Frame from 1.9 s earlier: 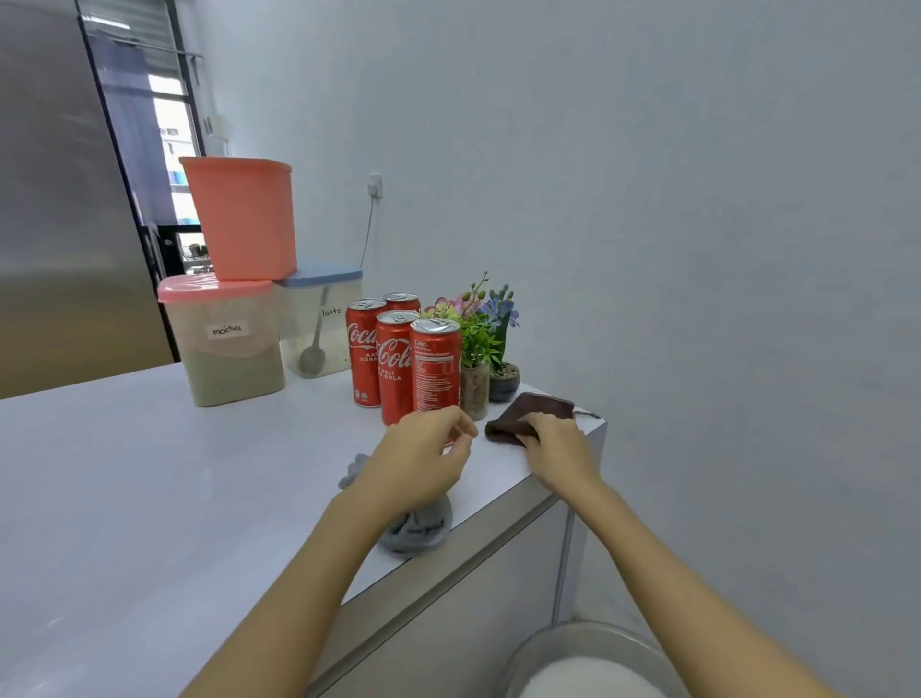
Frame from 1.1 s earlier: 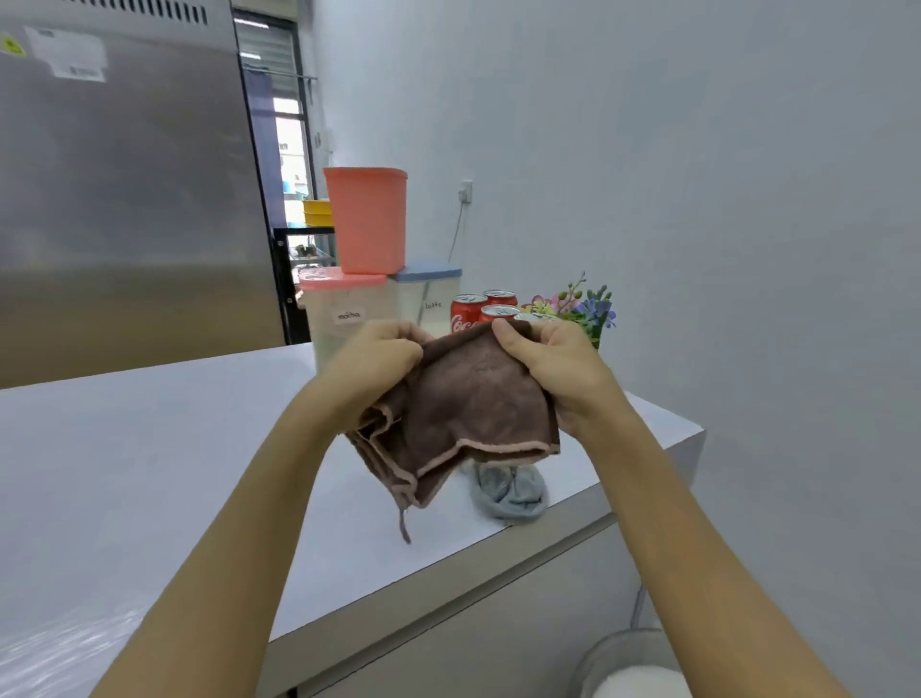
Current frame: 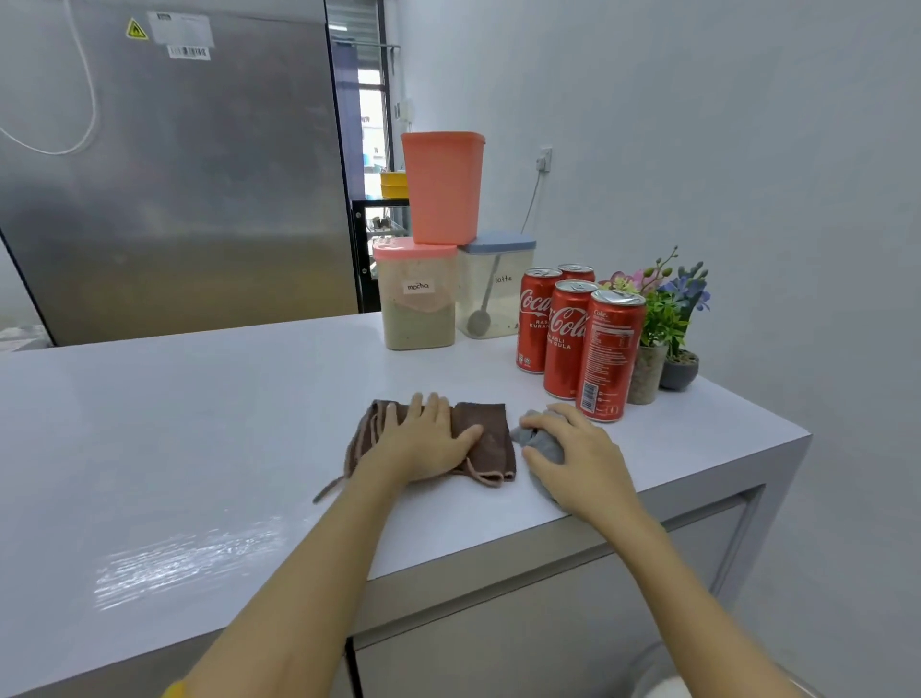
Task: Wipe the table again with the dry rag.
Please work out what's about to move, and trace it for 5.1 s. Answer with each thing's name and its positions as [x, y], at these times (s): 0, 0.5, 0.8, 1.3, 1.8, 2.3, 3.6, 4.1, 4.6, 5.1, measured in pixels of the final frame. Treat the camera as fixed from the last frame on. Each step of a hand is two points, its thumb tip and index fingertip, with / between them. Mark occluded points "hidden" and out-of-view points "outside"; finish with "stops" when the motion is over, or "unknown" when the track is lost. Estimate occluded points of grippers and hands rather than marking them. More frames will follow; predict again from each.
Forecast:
brown rag: [432, 440] [452, 451] [364, 490] [261, 515] [123, 528] [95, 525] [209, 596] [299, 530] [339, 541] [90, 597]
left hand: [478, 427]/[445, 394] [497, 420]/[444, 396] [391, 452]/[383, 417] [287, 471]/[295, 432] [158, 477]/[166, 443] [136, 481]/[143, 447] [261, 533]/[292, 483] [347, 483]/[352, 443] [381, 497]/[396, 451] [168, 534]/[200, 483]
right hand: [523, 445]/[517, 417] [532, 434]/[535, 402] [529, 436]/[534, 404] [402, 427]/[388, 402] [328, 451]/[317, 423] [333, 451]/[322, 427] [346, 441]/[325, 433] [481, 422]/[460, 410] [452, 428]/[429, 425] [202, 461]/[168, 463]

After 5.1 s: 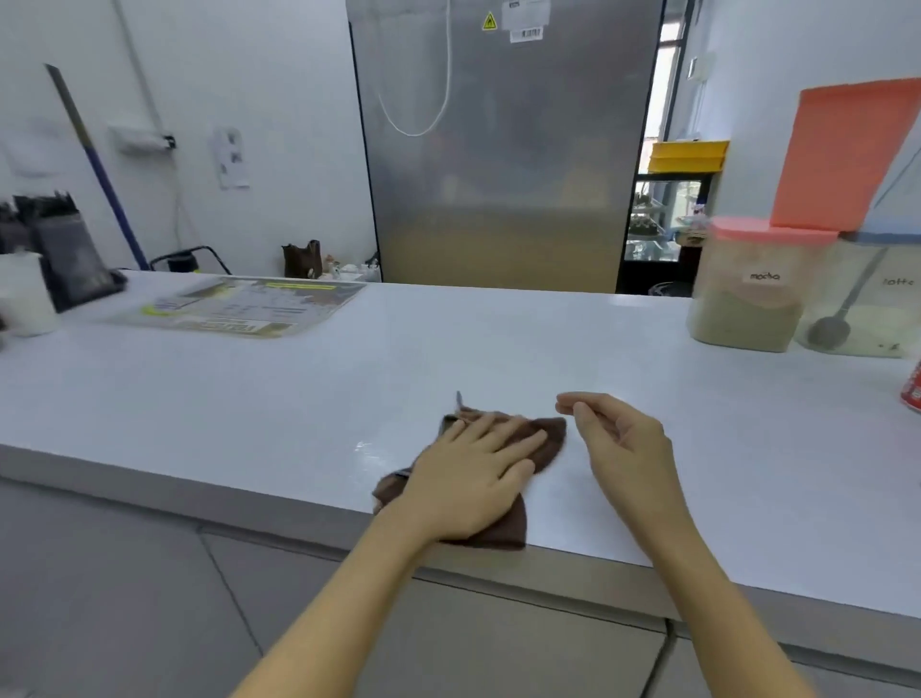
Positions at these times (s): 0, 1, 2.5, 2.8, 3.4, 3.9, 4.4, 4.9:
brown rag: [475, 479] [343, 422] [338, 440] [268, 404] [206, 414] [188, 393] [254, 359] [177, 358]
left hand: [532, 454]/[549, 421] [374, 404]/[401, 377] [390, 423]/[409, 392] [303, 384]/[317, 364] [248, 396]/[272, 369] [230, 378]/[255, 355] [279, 348]/[302, 333] [203, 345]/[224, 330]
right hand: [580, 406]/[553, 399] [429, 371]/[414, 366] [422, 375]/[406, 369] [401, 382]/[382, 378] [242, 401]/[263, 385] [214, 421]/[219, 403] [226, 411]/[223, 401] [245, 393]/[233, 390]

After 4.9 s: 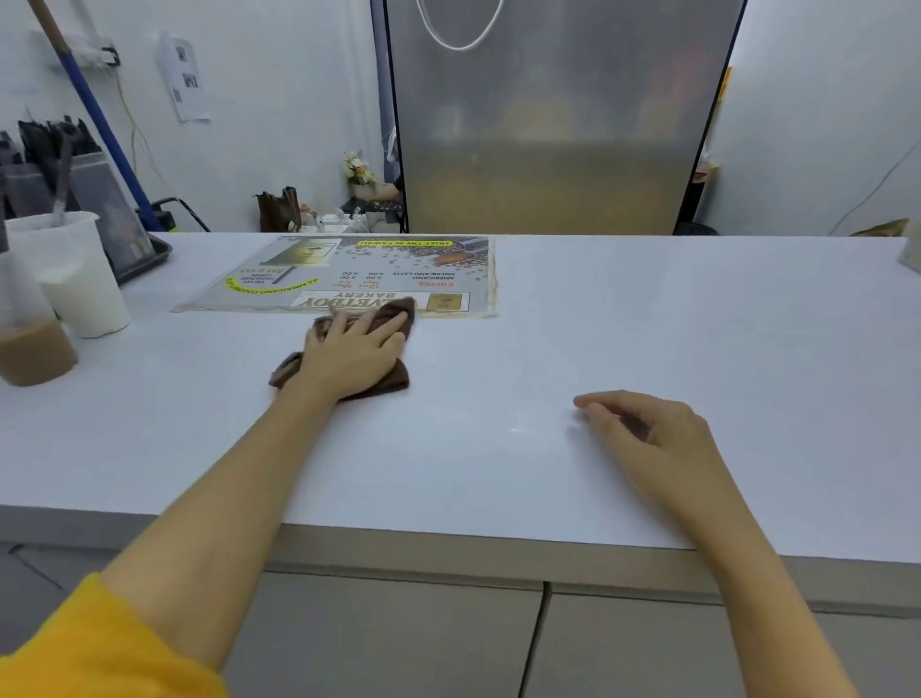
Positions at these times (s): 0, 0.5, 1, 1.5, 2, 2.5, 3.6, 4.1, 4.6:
brown rag: [353, 353] [267, 391] [331, 432] [328, 450] [629, 458] [493, 343] [526, 291] [518, 253] [675, 353]
left hand: [393, 333]/[401, 309] [306, 362]/[320, 335] [383, 403]/[404, 366] [215, 296]/[269, 305] [370, 327]/[402, 330] [241, 305]/[277, 305] [464, 205]/[459, 231] [489, 203]/[485, 225] [541, 212]/[534, 235]
right hand: [594, 406]/[570, 402] [493, 397]/[470, 392] [507, 384]/[487, 378] [243, 436]/[307, 386] [561, 434]/[582, 371] [460, 308]/[495, 308] [500, 266]/[516, 255] [495, 238]/[497, 229] [666, 346]/[643, 344]

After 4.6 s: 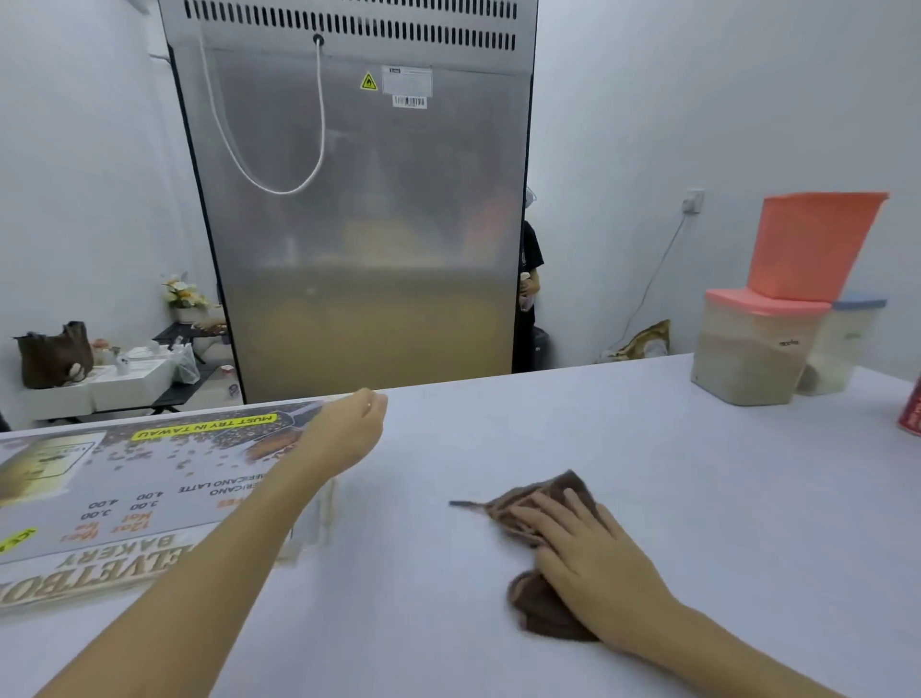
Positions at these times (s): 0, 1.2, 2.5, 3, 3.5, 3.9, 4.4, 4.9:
brown rag: [554, 554] [301, 600] [552, 474] [560, 387] [488, 481] [416, 408] [556, 508] [665, 622]
left hand: [376, 393]/[371, 417] [173, 489]/[205, 497] [473, 405]/[458, 388] [389, 398]/[381, 384] [407, 370]/[397, 363] [354, 412]/[339, 398] [432, 405]/[425, 398] [501, 457]/[495, 446]
right hand: [543, 555]/[517, 538] [236, 588]/[225, 560] [514, 465]/[503, 445] [538, 377]/[542, 378] [468, 473]/[439, 444] [401, 393]/[396, 390] [533, 499]/[497, 480] [638, 604]/[588, 557]

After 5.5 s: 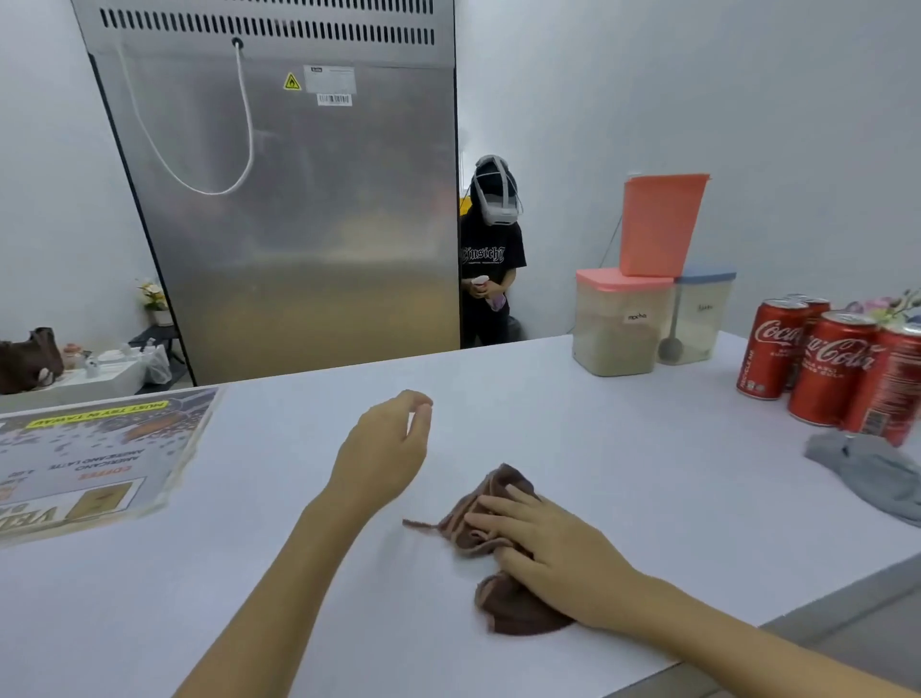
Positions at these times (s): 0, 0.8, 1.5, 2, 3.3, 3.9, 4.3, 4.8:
brown rag: [515, 550] [604, 467] [529, 351] [485, 372] [571, 444] [620, 493] [698, 448] [585, 419]
left hand: [422, 399]/[432, 397] [525, 394]/[524, 391] [457, 340]/[457, 353] [426, 325]/[428, 332] [415, 411]/[417, 415] [443, 432]/[444, 435] [496, 454]/[507, 456] [510, 358]/[515, 364]
right hand: [492, 537]/[459, 505] [585, 460]/[562, 433] [513, 341]/[516, 344] [459, 367]/[457, 361] [539, 431]/[530, 416] [576, 496]/[550, 461] [675, 439]/[661, 419] [555, 402]/[557, 389]

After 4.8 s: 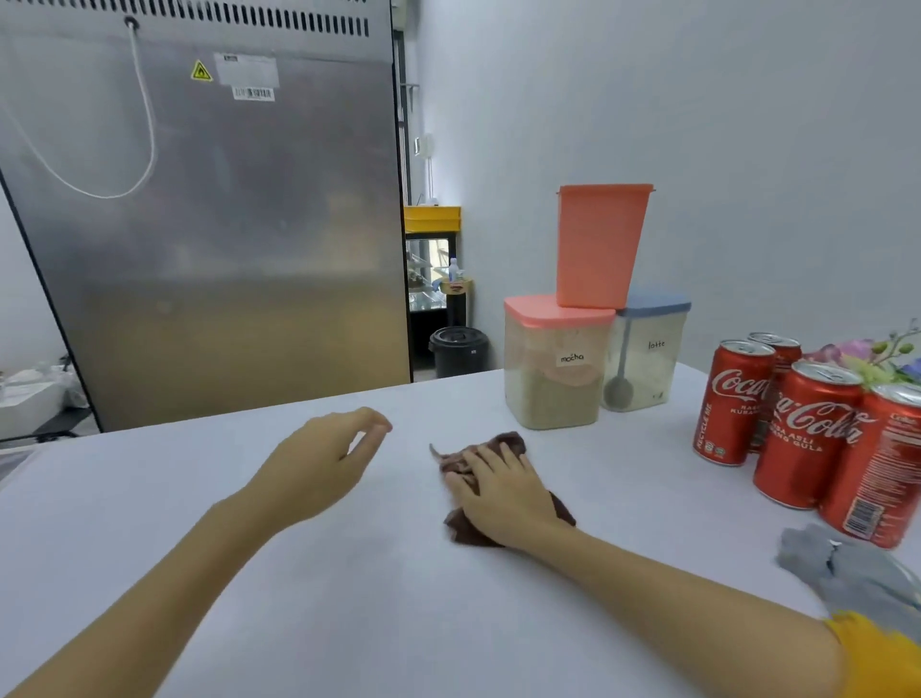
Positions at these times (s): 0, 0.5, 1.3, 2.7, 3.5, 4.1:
brown rag: [497, 491] [464, 393] [336, 476] outside [635, 452] [644, 503]
left hand: [378, 425]/[392, 429] [403, 395]/[412, 403] outside/[36, 545] [181, 539]/[220, 517] [460, 398]/[464, 401] [516, 327]/[519, 331]
right hand: [456, 472]/[467, 448] [442, 374]/[454, 378] [288, 466]/[307, 461] outside [613, 425]/[612, 425] [604, 471]/[587, 453]

